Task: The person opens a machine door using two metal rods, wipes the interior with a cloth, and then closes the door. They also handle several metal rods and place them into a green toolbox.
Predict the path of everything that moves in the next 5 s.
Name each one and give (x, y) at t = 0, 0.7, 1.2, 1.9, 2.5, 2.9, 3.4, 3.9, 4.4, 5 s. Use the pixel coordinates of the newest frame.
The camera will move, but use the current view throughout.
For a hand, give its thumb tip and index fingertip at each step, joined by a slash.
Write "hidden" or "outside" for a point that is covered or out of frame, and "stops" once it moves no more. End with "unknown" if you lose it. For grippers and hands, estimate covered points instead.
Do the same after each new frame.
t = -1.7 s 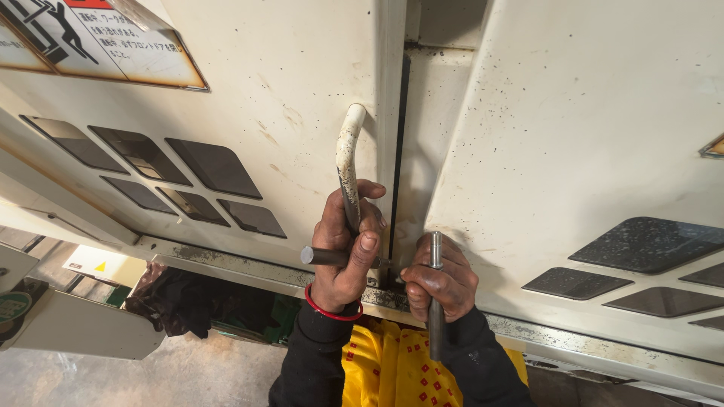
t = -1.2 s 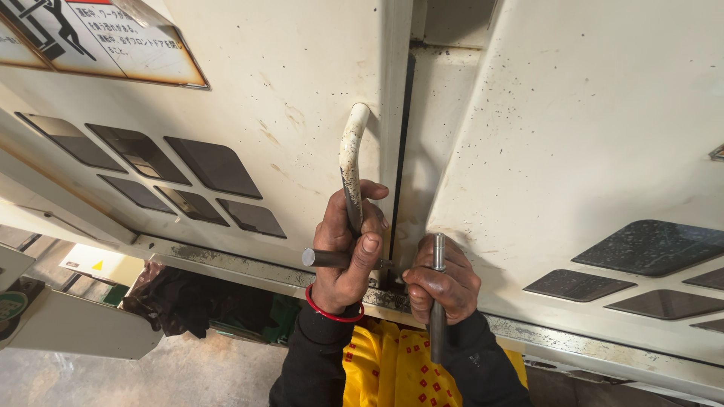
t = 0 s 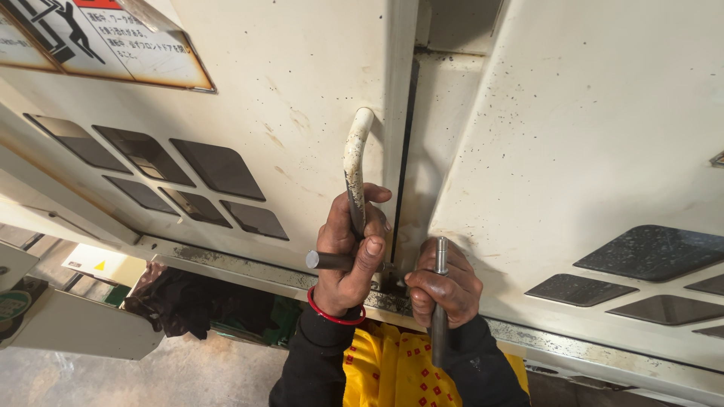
cream sliding machine door with warning label: (238, 132) (93, 93) outside outside outside stops
cream sliding machine door with spotted windows: (588, 187) (633, 189) outside hidden hidden hidden hidden hidden hidden hidden
dark steel rod with shiny stepped tip: (440, 302) (481, 309) (687, 348) (547, 278) (448, 250) (399, 235) (350, 221) (276, 69) (261, 40) (252, 24)
dark steel rod with flat end: (339, 262) (259, 229) (84, 169) (84, 206) (236, 66) (247, 129) (262, 207) (265, 219) (274, 217) (274, 218)
shiny machined steel rod: hidden hidden (165, 31) (165, 31) (176, 3) (189, 58) (204, 122) (219, 184) (211, 171) (207, 169)
left hand: (381, 237)/(379, 193) (287, 198)/(291, 170) (63, 120)/(68, 113) (57, 181)/(24, 162) (237, 55)/(230, 26) (297, 104)/(302, 104) (258, 212)/(266, 194) (268, 219)/(271, 197) stops
right hand: (409, 294)/(411, 277) (453, 283)/(454, 284) (699, 326)/(663, 294) (461, 282)/(469, 275) (353, 217)/(353, 210) (352, 217)/(353, 212) (346, 221)/(346, 208) (281, 69)/(309, 64) (291, 42)/(293, 32) (251, 28)/(279, 16)

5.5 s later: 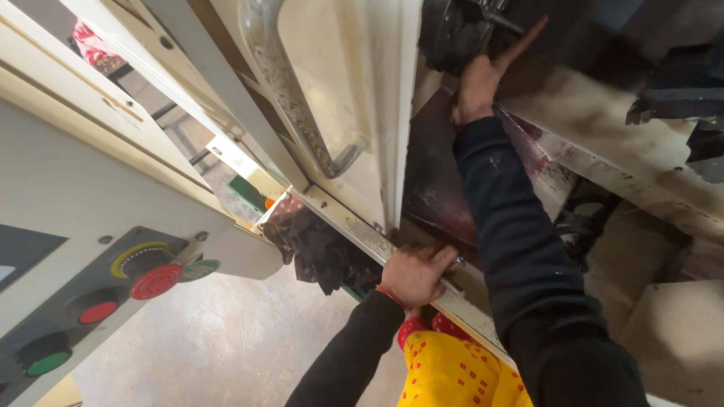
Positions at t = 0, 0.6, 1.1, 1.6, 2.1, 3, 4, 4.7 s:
dark steel rod with shiny stepped tip: (505, 24) (503, 25) (504, 34) (491, 43) hidden hidden hidden hidden
dark steel rod with flat end: (447, 286) (446, 285) (437, 281) (429, 275) (523, 375) outside outside outside
shiny machined steel rod: (456, 263) (455, 262) (450, 258) (445, 262) (572, 387) outside outside outside
left hand: (442, 282)/(453, 254) (440, 282)/(454, 251) (432, 276)/(449, 250) (427, 272)/(442, 248) (562, 359)/(572, 347) outside outside outside
right hand: (473, 67)/(539, 27) (469, 62)/(546, 26) (502, 41)/(519, 24) (499, 88)/(518, 87) outside/(592, 399) outside outside outside

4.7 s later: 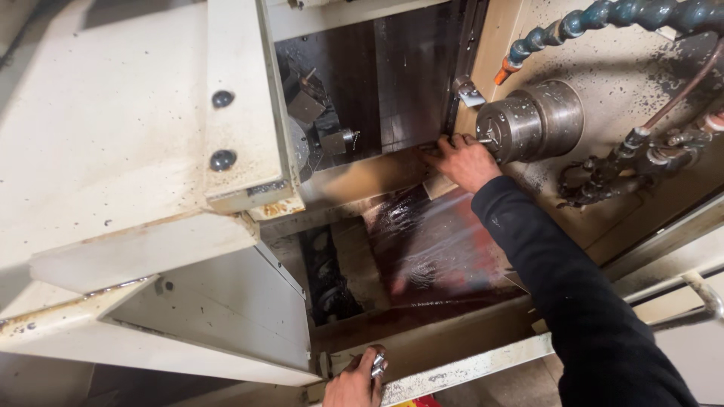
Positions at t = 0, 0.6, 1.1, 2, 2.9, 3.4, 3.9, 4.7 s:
cream sliding machine door with spotted windows: (667, 277) (667, 277) (667, 277) (667, 277) hidden hidden hidden (618, 308)
right hand: (445, 158)/(420, 149) (462, 156)/(466, 122) (500, 145)/(468, 139) (459, 164)/(436, 163) (369, 135)/(368, 136) (364, 139)/(369, 140) (376, 156)/(387, 152) (670, 293)/(650, 295)

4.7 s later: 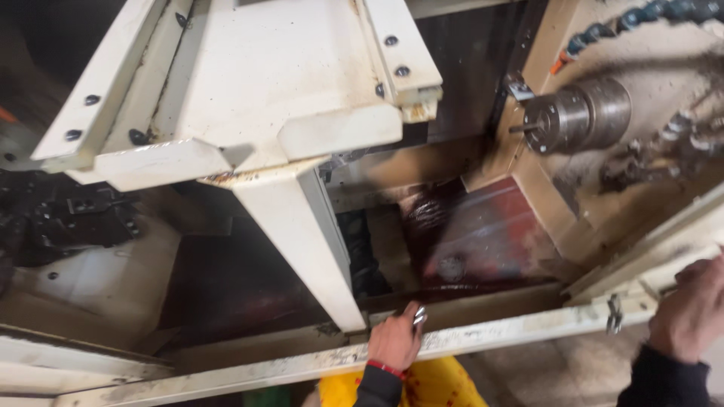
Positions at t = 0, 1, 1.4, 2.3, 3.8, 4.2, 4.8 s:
cream sliding machine door with warning label: (62, 367) (62, 367) (62, 367) outside (257, 326) hidden hidden
cream sliding machine door with spotted windows: (662, 260) (400, 297) (377, 284) (395, 246) (441, 241) (519, 230) (519, 230)
shiny machined steel rod: (416, 318) outside outside (4, 391) (300, 374) outside outside
shiny machined steel rod: (422, 314) outside outside (10, 383) (305, 363) (389, 400) outside
left hand: (420, 322)/(416, 306) outside outside (24, 370)/(37, 365) (325, 363)/(329, 353) (370, 370)/(385, 369) outside
right hand: (714, 267)/(693, 270) (382, 324)/(380, 311) (369, 323)/(371, 312) (346, 340)/(344, 333) (389, 374)/(389, 342) outside outside

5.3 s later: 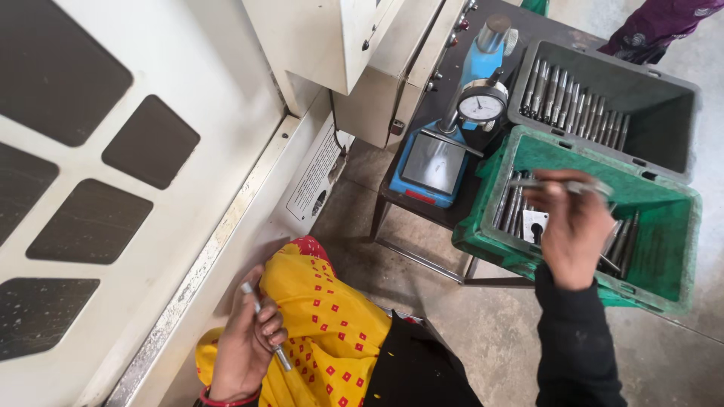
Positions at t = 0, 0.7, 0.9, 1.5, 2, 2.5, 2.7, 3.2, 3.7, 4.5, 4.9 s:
shiny machined steel rod: (266, 327) (211, 271) (209, 269) (209, 268) (222, 271) (224, 268) (223, 268) (221, 267) (223, 268) stops
shiny machined steel rod: (560, 187) (553, 179) (522, 178) (447, 164) (454, 159) (458, 163) (457, 162) (457, 158) (460, 152) (461, 146) (459, 142)
left hand: (241, 294)/(257, 269) (219, 273)/(217, 250) (220, 269)/(215, 250) (216, 268)/(210, 255) (226, 270)/(219, 261) (227, 269)/(219, 260) (227, 268)/(220, 258) (227, 266)/(219, 258) (228, 267)/(220, 258) stops
right hand: (554, 185)/(549, 179) (525, 188)/(529, 179) (488, 183)/(495, 172) (433, 172)/(441, 167) (435, 174)/(444, 171) (435, 179)/(446, 176) (436, 178)/(448, 176) (437, 173)/(448, 170) (440, 166)/(451, 162) (442, 160)/(451, 155) (441, 158)/(450, 154)

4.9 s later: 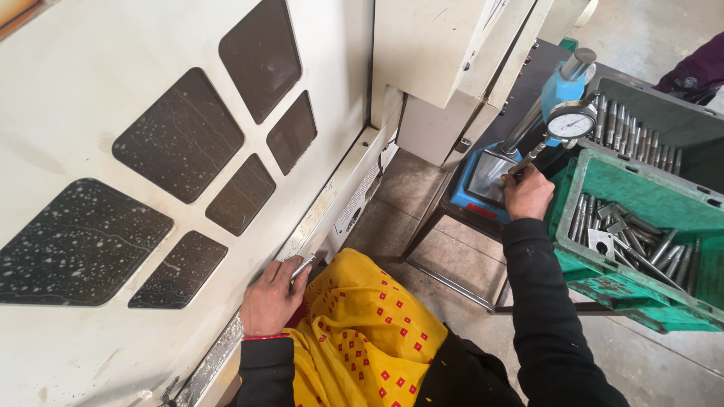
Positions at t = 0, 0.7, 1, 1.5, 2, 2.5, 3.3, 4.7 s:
shiny machined steel rod: (300, 268) (294, 275) (293, 285) (368, 297) (529, 235) (494, 192) (505, 172) (515, 174)
shiny machined steel rod: (524, 161) (543, 193) (446, 228) (368, 281) (252, 269) stops
left hand: (305, 269)/(297, 260) (299, 271)/(292, 265) (305, 269)/(313, 266) (359, 274)/(371, 262) (269, 263)/(276, 254) (256, 270)/(263, 259) (259, 266)/(264, 257) (260, 263)/(265, 253)
right hand: (504, 175)/(513, 172) (520, 186)/(515, 183) (435, 239)/(428, 240) (379, 305)/(379, 289) (521, 244)/(508, 239) (500, 197)/(502, 190) (488, 182)/(499, 178) (488, 191)/(504, 187)

